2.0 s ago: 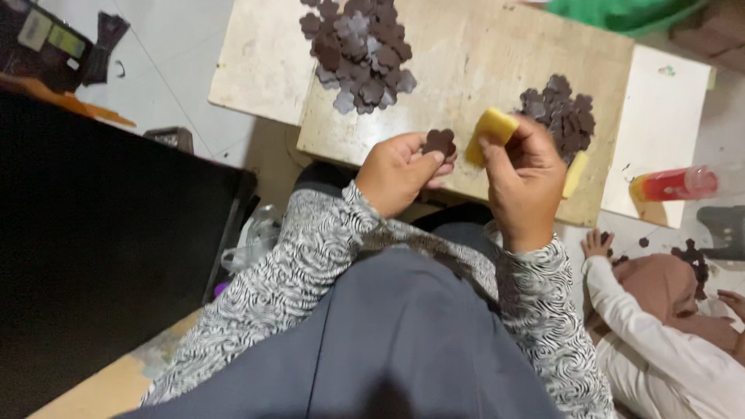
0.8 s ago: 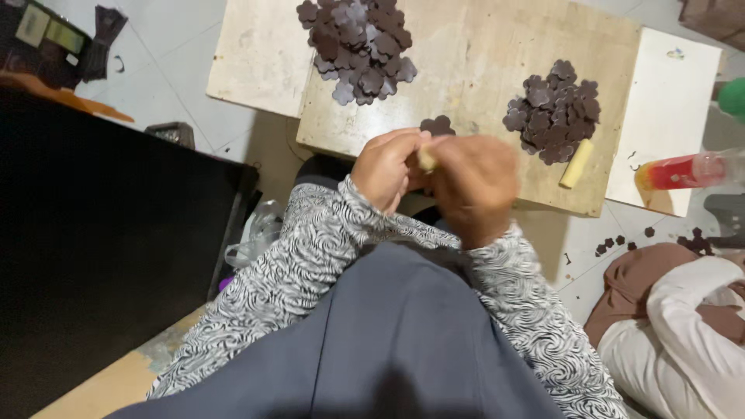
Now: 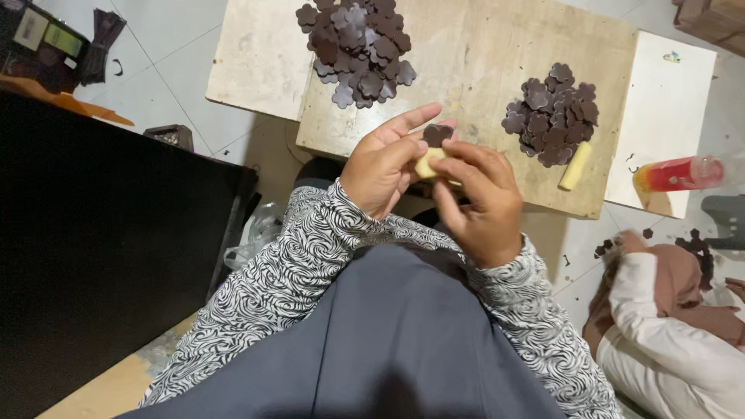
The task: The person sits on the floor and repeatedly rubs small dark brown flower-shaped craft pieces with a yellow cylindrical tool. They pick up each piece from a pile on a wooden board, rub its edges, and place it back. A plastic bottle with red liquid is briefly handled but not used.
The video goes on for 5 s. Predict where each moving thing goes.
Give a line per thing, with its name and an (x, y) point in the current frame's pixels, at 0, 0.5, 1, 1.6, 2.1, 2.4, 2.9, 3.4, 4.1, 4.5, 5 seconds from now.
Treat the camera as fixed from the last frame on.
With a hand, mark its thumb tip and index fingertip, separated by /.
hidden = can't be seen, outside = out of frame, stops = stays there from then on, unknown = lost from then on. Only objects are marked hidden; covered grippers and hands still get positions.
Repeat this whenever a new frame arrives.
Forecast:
dark brown flower-shaped piece: (438, 136) (441, 167) (437, 163) (436, 151) (438, 146) (435, 137) (434, 140) (437, 151) (430, 154) (434, 149) (439, 149)
yellow sponge strip: (431, 163) (438, 142) (429, 148) (461, 134) (436, 154) (427, 159) (465, 140) (454, 148) (442, 132) (467, 138) (453, 155)
left hand: (419, 144)/(438, 109) (431, 157)/(442, 123) (429, 156)/(433, 113) (423, 155)/(410, 102) (421, 153)/(410, 109) (419, 143)/(404, 100) (420, 142)/(409, 98) (428, 156)/(429, 110) (426, 150)/(423, 116) (426, 155)/(431, 120) (430, 163)/(435, 114)
right hand: (443, 181)/(443, 162) (451, 154)/(452, 144) (450, 153)/(448, 143) (473, 137)/(475, 130) (453, 155)/(456, 148) (443, 160)/(447, 150) (471, 140)/(476, 135) (470, 138)/(478, 130) (448, 149)/(464, 132) (467, 149)/(477, 132) (447, 165)/(460, 150)

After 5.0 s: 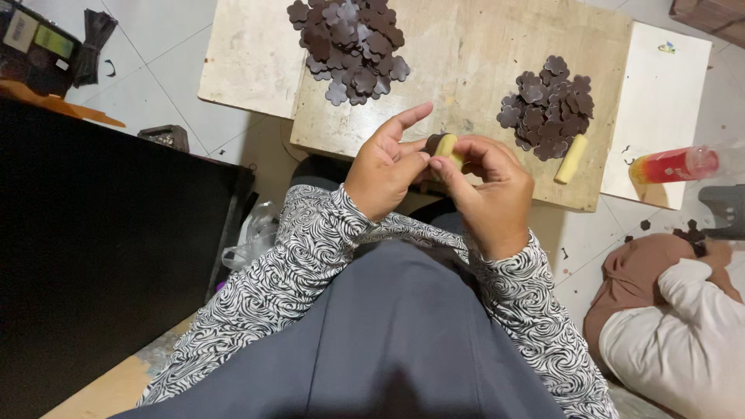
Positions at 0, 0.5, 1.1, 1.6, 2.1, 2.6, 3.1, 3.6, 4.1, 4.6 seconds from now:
dark brown flower-shaped piece: (434, 144) (429, 151) (428, 158) (426, 139) (426, 152) (424, 157) (421, 141) (425, 144) (423, 140) (421, 136)
yellow sponge strip: (448, 150) (448, 141) (427, 144) (423, 157) (439, 155) (426, 145) (440, 142) (447, 134) (429, 136) (452, 130)
left hand: (425, 158)/(430, 110) (414, 154)/(410, 107) (417, 156)/(412, 96) (410, 143)/(406, 103) (425, 155)/(396, 83) (427, 160)/(441, 148) (420, 146)/(432, 124) (412, 150)/(434, 132) (430, 150)/(445, 116) (402, 148)/(423, 127)
right hand: (442, 161)/(455, 145) (454, 152)/(449, 131) (444, 153)/(438, 134) (427, 178)/(425, 158) (446, 162)/(444, 147) (444, 162)/(442, 142) (456, 154)/(446, 129) (454, 149)/(454, 133) (448, 152)/(439, 138) (457, 153)/(453, 132)

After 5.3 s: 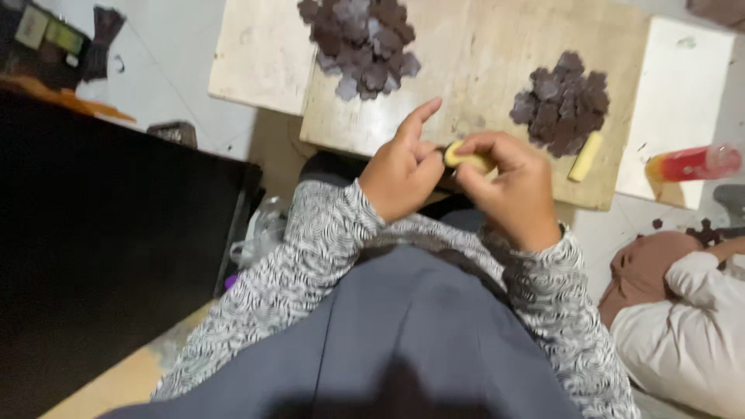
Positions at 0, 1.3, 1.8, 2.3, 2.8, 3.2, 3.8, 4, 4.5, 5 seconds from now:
dark brown flower-shaped piece: (446, 161) (434, 149) (440, 132) (437, 131) (436, 130) (435, 150) (434, 128) (436, 137) (435, 138) (430, 133)
yellow sponge strip: (466, 157) (456, 133) (444, 144) (449, 145) (440, 150) (445, 126) (439, 146) (486, 137) (481, 136) (438, 149)
left hand: (434, 158)/(437, 99) (430, 159)/(446, 144) (425, 127)/(458, 131) (423, 123)/(449, 126) (414, 126)/(444, 122) (429, 145)/(449, 133) (420, 126)/(433, 119) (429, 137)/(440, 131) (423, 139)/(431, 107) (415, 139)/(419, 110)
right hand: (463, 161)/(463, 147) (458, 152)/(458, 131) (456, 161)/(458, 140) (453, 165)/(457, 147) (444, 165)/(446, 145) (453, 146)/(451, 126) (448, 166)/(449, 147) (483, 150)/(487, 128) (476, 149)/(482, 125) (442, 170)/(444, 149)

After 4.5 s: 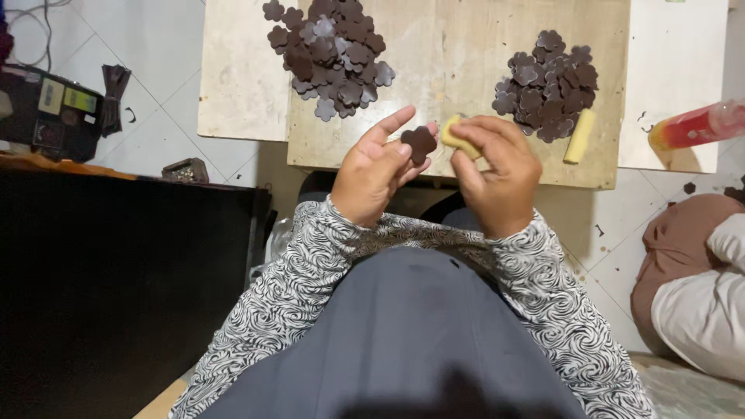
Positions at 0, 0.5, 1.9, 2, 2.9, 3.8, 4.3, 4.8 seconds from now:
dark brown flower-shaped piece: hidden hidden (486, 108) (485, 112) hidden (423, 144) (426, 126) (427, 127)
yellow sponge strip: (458, 137) (420, 156) (524, 165) (515, 171) (436, 127) (428, 137) (438, 131) (448, 133)
left hand: (404, 147)/(410, 114) (399, 148)/(400, 118) (490, 102)/(480, 96) (488, 107)/(479, 106) (432, 127)/(451, 114) (416, 136)/(433, 114) (416, 132)/(438, 112) (407, 134)/(420, 110)
right hand: (456, 150)/(456, 127) (428, 175)/(425, 154) (534, 180)/(533, 168) (527, 175)/(522, 166) (461, 142)/(442, 120) (447, 145)/(435, 127) (443, 150)/(447, 133) (450, 154)/(447, 134)

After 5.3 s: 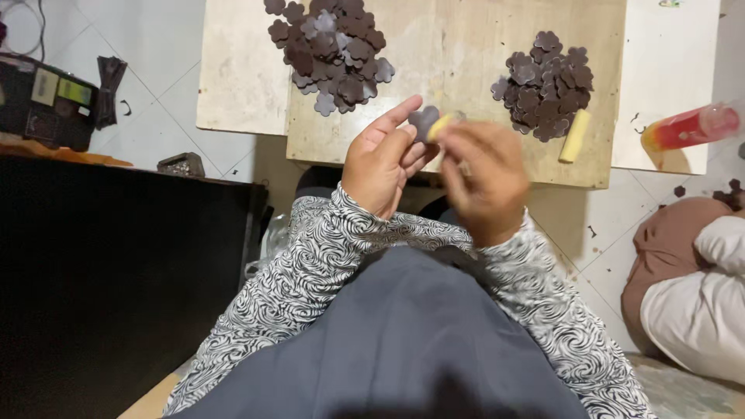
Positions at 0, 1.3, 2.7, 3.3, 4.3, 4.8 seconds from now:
dark brown flower-shaped piece: (425, 122) (431, 136) (419, 130) (421, 124) (419, 142) (425, 136)
yellow sponge strip: (441, 127) (434, 146) (425, 129) (417, 146) (421, 122) (422, 138)
left hand: (411, 126)/(424, 96) (423, 145)/(414, 97) (419, 137)/(443, 126) (408, 129)/(430, 121) (424, 151)/(441, 139) (423, 152)/(445, 135)
right hand: (451, 148)/(450, 128) (441, 162)/(439, 147) (441, 147)/(441, 129) (428, 166)/(426, 148) (433, 140)/(431, 125) (439, 158)/(432, 138)

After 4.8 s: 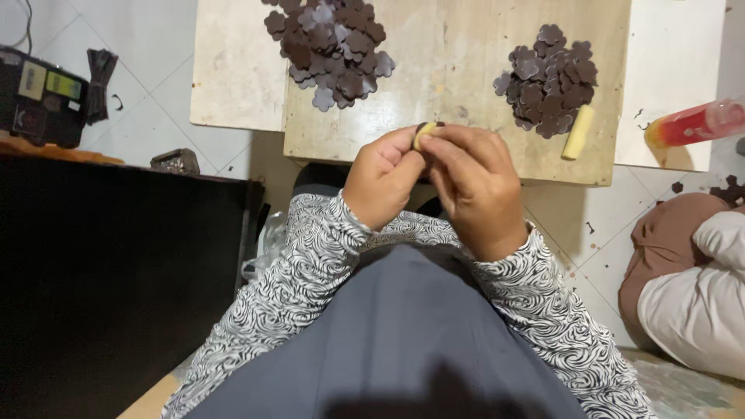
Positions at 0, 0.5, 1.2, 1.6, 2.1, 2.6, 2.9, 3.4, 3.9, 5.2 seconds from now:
dark brown flower-shaped piece: (427, 133) (420, 136) (425, 142) (422, 142) (424, 152) (423, 142) (420, 143) (415, 144) (408, 141) (416, 135)
yellow sponge strip: (425, 135) (454, 127) (456, 130) (467, 150) (434, 134) (451, 145) (411, 141) (437, 131) (415, 141) (423, 162)
left hand: (425, 149)/(448, 131) (400, 148)/(414, 150) (411, 142)/(432, 139) (422, 146)/(430, 136) (424, 162)/(429, 147) (421, 150)/(425, 141) (420, 162)/(432, 151) (409, 150)/(421, 133) (399, 131)/(420, 131) (407, 143)/(417, 107)
right hand: (442, 156)/(435, 135) (455, 144)/(452, 127) (459, 149)/(455, 133) (448, 146)/(444, 133) (445, 143)/(440, 129) (448, 146)/(446, 135) (425, 154)/(420, 142) (443, 147)/(436, 133) (427, 162)/(423, 145) (438, 169)/(432, 155)

